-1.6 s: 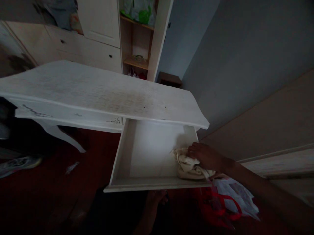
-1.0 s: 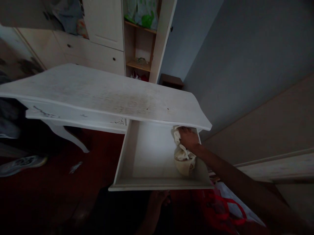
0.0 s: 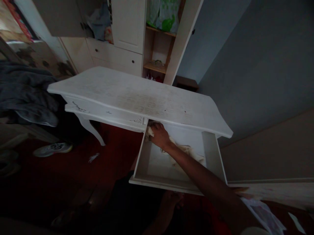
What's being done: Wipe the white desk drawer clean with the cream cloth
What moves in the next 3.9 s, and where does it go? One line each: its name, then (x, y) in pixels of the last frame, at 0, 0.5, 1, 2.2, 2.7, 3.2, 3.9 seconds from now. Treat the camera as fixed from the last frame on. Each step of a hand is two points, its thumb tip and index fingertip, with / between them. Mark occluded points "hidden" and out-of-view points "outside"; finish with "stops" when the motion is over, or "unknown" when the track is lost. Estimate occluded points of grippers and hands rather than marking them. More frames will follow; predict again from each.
cream cloth: (181, 152) (182, 164) (182, 165) (166, 174) (203, 178) (197, 153) (173, 149)
right hand: (149, 136)/(149, 128) (149, 172)/(148, 171) (155, 164)/(147, 159) (171, 195)/(159, 193) (227, 192)/(216, 193) (215, 149)/(206, 146) (180, 136)/(177, 126)

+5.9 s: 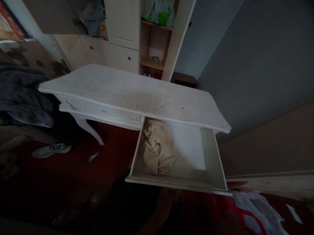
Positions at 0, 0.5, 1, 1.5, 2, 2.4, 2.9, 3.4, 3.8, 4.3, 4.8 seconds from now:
cream cloth: (158, 148) (158, 148) (151, 146) (180, 109) (171, 102) (175, 102) stops
white desk drawer: (178, 155) (179, 155) (179, 155) (178, 155) (177, 156) (174, 155) (172, 156) (176, 146) (176, 133) (176, 129) (175, 127)
left hand: (178, 189)/(179, 194) (177, 189)/(179, 193) (178, 189)/(179, 193) (177, 189)/(179, 192) (177, 189)/(178, 192) (171, 189)/(177, 190) (176, 187)/(178, 190) (180, 165)/(182, 173) (179, 139)/(179, 145) (177, 122)/(178, 129) (164, 117)/(165, 120)

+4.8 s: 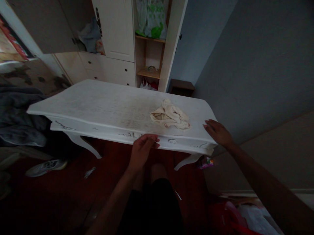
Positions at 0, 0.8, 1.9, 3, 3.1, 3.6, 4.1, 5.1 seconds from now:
cream cloth: (170, 116) (170, 116) (170, 116) (170, 116) (170, 116) (161, 113) (143, 146) (194, 154)
left hand: (156, 137)/(157, 138) (132, 104)/(134, 105) (129, 104)/(130, 105) stops
right hand: (205, 126)/(204, 122) (205, 127)/(205, 123) (205, 127)/(204, 123) (205, 124)/(204, 123) (203, 119)/(202, 122) (160, 119)/(165, 108) (153, 155)/(146, 148) (202, 153)/(207, 150)

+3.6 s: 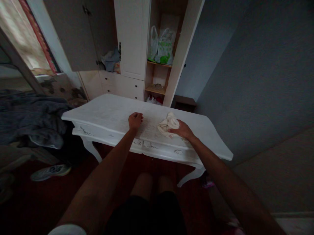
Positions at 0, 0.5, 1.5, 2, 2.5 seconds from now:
cream cloth: (169, 125) (152, 154) (198, 165) (179, 161) (148, 158)
right hand: (168, 130)/(172, 121) (161, 163)/(155, 155) (206, 164)/(211, 162) (184, 157)/(191, 156) (152, 158)/(150, 146)

